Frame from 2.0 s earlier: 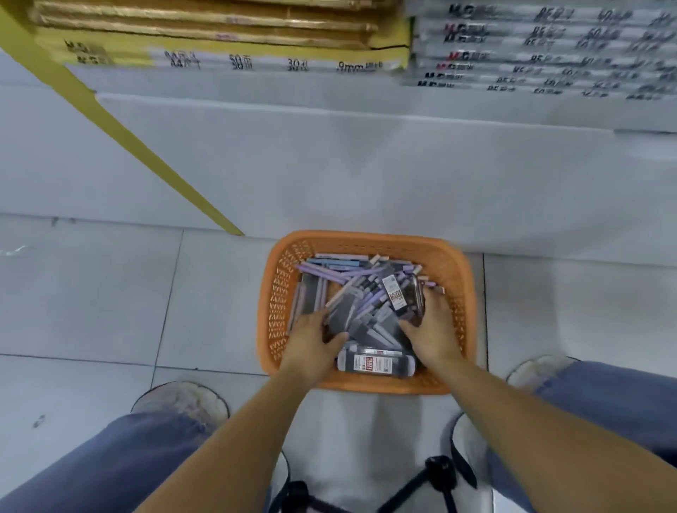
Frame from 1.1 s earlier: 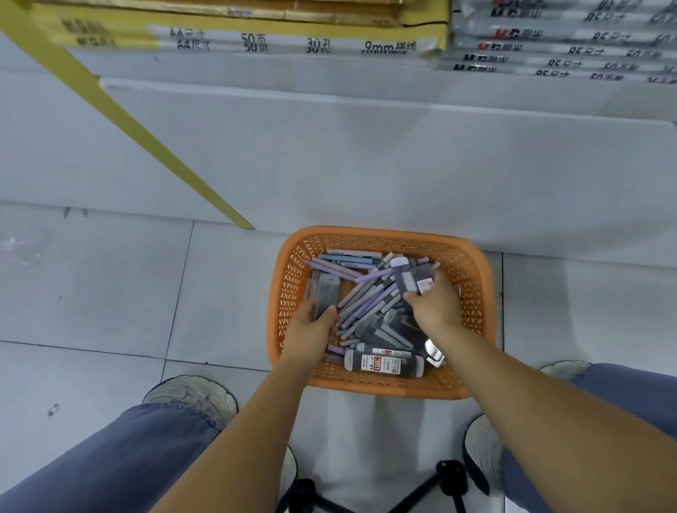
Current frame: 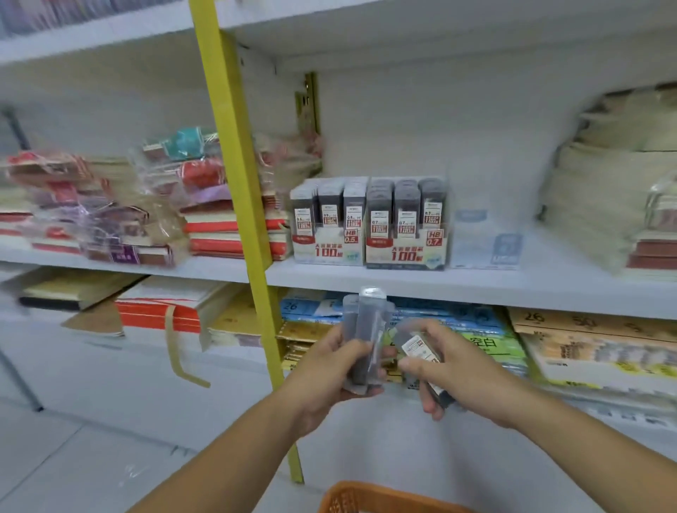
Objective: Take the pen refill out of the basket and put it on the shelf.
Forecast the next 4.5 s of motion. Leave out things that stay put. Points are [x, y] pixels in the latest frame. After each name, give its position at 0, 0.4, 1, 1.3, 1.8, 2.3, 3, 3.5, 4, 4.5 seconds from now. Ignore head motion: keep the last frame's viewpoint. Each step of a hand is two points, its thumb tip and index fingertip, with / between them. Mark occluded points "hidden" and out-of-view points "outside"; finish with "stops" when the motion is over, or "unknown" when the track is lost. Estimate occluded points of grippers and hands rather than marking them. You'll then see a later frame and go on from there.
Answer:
gray-capped refill case: [425, 362] [426, 355] [397, 296] [453, 177] [434, 217] stops
white-capped refill case: [369, 333] [373, 312] [340, 298] [345, 270] [363, 261] [394, 280] [404, 286] [358, 181] [326, 216] [327, 215]
gray-capped refill case: [353, 330] [354, 308] [316, 293] [313, 262] [329, 247] [362, 260] [363, 270] [300, 254] [240, 256] [242, 254]
gray-capped refill case: [351, 336] [350, 315] [320, 298] [323, 275] [338, 261] [363, 273] [358, 278] [307, 266] [260, 268] [275, 266]
left hand: [369, 344]/[374, 327] [390, 331]/[377, 309] [361, 308]/[350, 295] [351, 270]/[358, 279] [362, 258]/[371, 259] [393, 270]/[396, 267] [405, 300]/[387, 275] [324, 265]/[330, 262] [276, 264]/[281, 257] [297, 258]/[301, 247]
right hand: [398, 359]/[397, 339] [396, 361]/[405, 339] [421, 284]/[418, 273] [470, 158]/[476, 141] [430, 199]/[430, 187] [403, 257]/[401, 233] [415, 260]/[413, 251] [365, 161]/[371, 143] [314, 193]/[316, 186] [295, 240]/[284, 226]

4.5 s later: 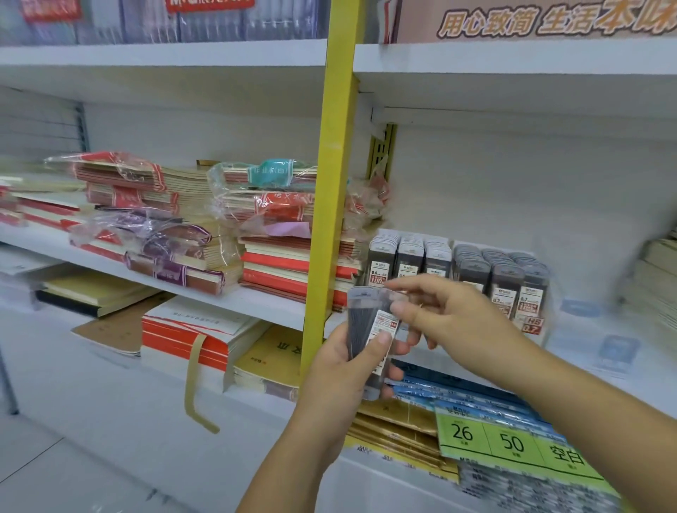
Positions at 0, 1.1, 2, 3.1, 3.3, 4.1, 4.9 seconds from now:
gray-capped refill case: [382, 336] [563, 278] [549, 308] [593, 310] [593, 310] hidden hidden
gray-capped refill case: [361, 330] [408, 340] [449, 360] [488, 373] [532, 318] [536, 304] hidden
left hand: [389, 326]/[393, 313] [421, 338]/[432, 330] [461, 359]/[471, 348] [486, 400]/[486, 374] [476, 370]/[484, 339] [474, 371]/[462, 316] outside
right hand: [389, 304]/[379, 286] [545, 268]/[583, 224] [546, 286]/[550, 264] [525, 355]/[523, 337] [570, 301]/[584, 281] [543, 274]/[537, 263] outside

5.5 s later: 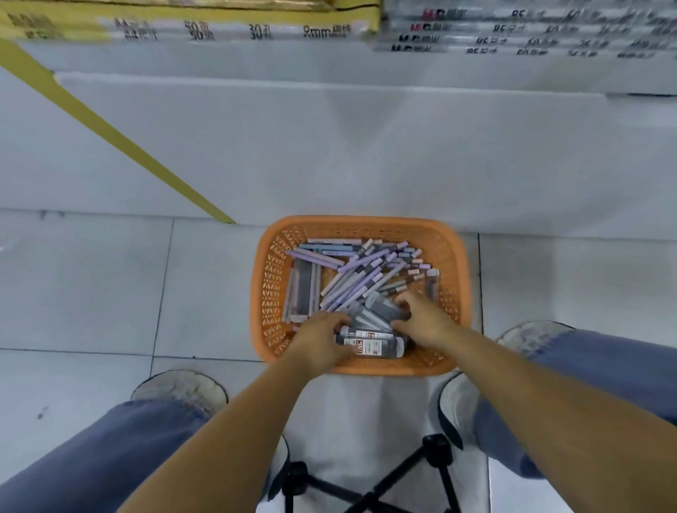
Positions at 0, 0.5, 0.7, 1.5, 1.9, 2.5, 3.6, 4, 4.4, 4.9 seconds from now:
gray-capped refill case: [387, 309] [397, 301] [410, 268] hidden hidden hidden hidden hidden hidden hidden
gray-capped refill case: hidden [387, 315] [385, 277] [278, 39] hidden hidden hidden hidden hidden hidden
white-capped refill case: [370, 346] [333, 327] [317, 299] hidden hidden hidden hidden hidden hidden hidden
left hand: [352, 351]/[351, 322] [321, 339]/[312, 330] [320, 315]/[311, 313] [353, 106]/[308, 11] unknown
right hand: [390, 324]/[395, 306] [394, 311]/[403, 313] [396, 287]/[396, 277] [351, 54]/outside unknown

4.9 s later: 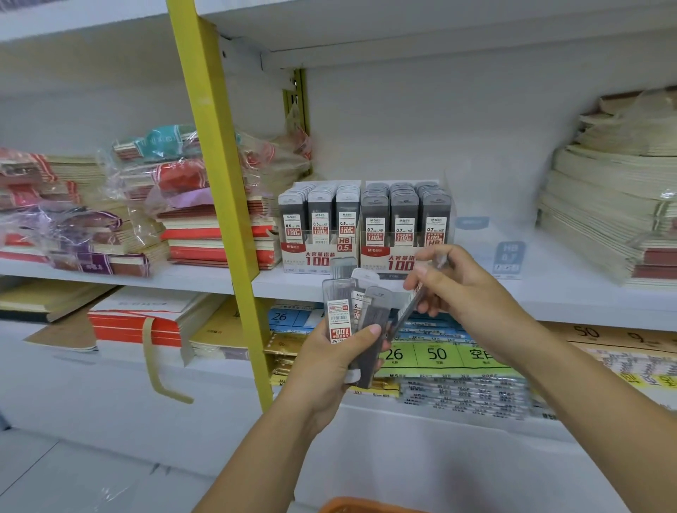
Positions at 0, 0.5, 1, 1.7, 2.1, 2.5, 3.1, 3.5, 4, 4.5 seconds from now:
gray-capped refill case: [414, 296] [417, 290] [455, 185] [435, 227] stops
gray-capped refill case: [370, 338] [357, 327] [360, 315] [362, 317] [379, 326] [400, 320] [400, 304] [412, 195] [401, 228] [401, 228]
white-capped refill case: [359, 304] [343, 295] [344, 283] [347, 284] [366, 298] [367, 309] [362, 306] [348, 287] [352, 291] [386, 311]
white-capped refill case: [343, 286] [324, 274] [325, 264] [327, 264] [338, 273] [350, 282] [343, 277] [327, 260] [332, 265] [353, 296]
white-capped refill case: [340, 323] [327, 316] [328, 303] [331, 305] [346, 315] [341, 323] [337, 318] [325, 301] [326, 304] [335, 323]
left hand: [378, 330]/[374, 314] [362, 316]/[353, 301] [362, 302]/[356, 290] [364, 304]/[357, 290] [384, 318]/[379, 299] [381, 330]/[383, 313] [373, 325]/[364, 306] [354, 296]/[353, 288] [359, 303]/[357, 293] [374, 324]/[374, 310]
right hand: [413, 266]/[410, 255] [428, 269]/[415, 250] [459, 163]/[472, 135] [433, 215]/[432, 190] [383, 300]/[377, 288] [405, 293]/[403, 278] [414, 283]/[413, 262] [421, 175]/[410, 156] [421, 229]/[413, 204] [400, 286]/[397, 270]

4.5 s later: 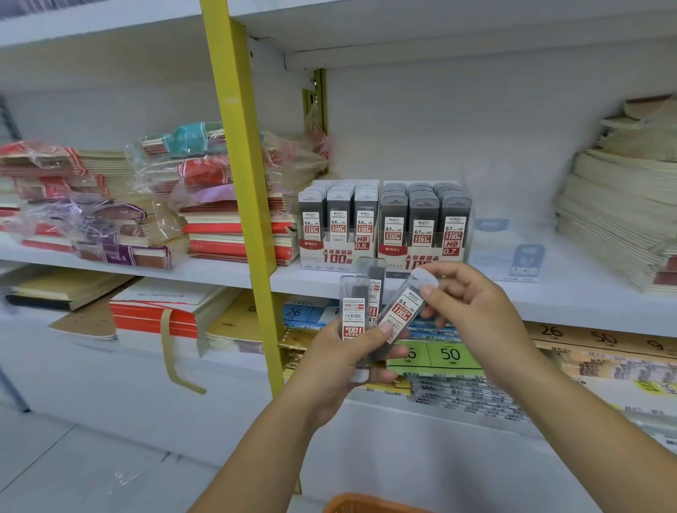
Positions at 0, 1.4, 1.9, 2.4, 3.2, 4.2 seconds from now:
white-capped refill case: [403, 310] [326, 220] [327, 221] [327, 221] hidden hidden
white-capped refill case: [371, 294] [291, 267] [344, 291] [353, 309] [335, 221] [331, 224]
white-capped refill case: [353, 319] [264, 286] [277, 298] [288, 293] [253, 276] [311, 293]
left hand: [392, 322]/[391, 308] [294, 277]/[299, 271] [313, 300]/[315, 289] [313, 292]/[319, 291] [260, 272]/[265, 266] [285, 278]/[282, 265]
right hand: [419, 286]/[416, 269] [328, 206]/[322, 197] [370, 283]/[374, 262] [342, 304]/[335, 283] [307, 203]/[312, 188] [338, 299]/[331, 287]

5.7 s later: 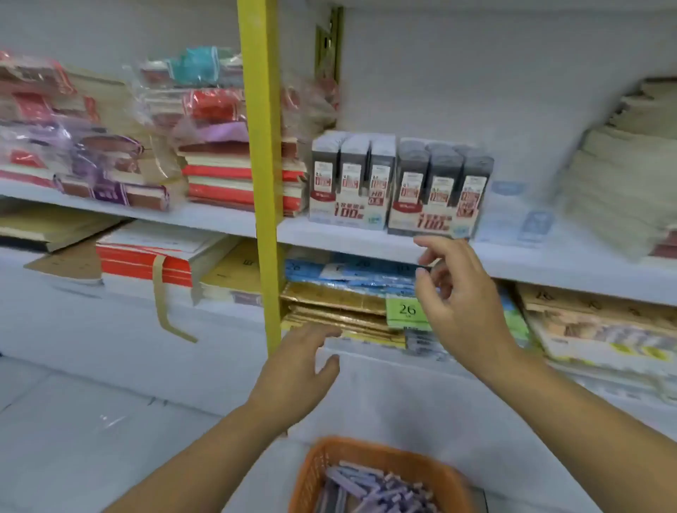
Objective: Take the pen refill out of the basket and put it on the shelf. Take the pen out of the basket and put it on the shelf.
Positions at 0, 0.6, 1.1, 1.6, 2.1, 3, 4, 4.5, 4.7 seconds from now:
translucent gray refill case: hidden [332, 510] [331, 509] [331, 512] [318, 483] outside outside outside [424, 494]
translucent gray refill case: hidden outside outside outside outside outside outside outside [499, 490]
labeled clear refill case: hidden hidden hidden hidden hidden hidden outside outside [482, 504]
left hand: [337, 353]/[344, 329] outside outside/[324, 505] outside/[328, 511] [319, 503]/[321, 496] outside outside outside [441, 510]/[446, 510]
right hand: [417, 270]/[410, 240] outside outside outside outside outside outside outside outside/[488, 504]

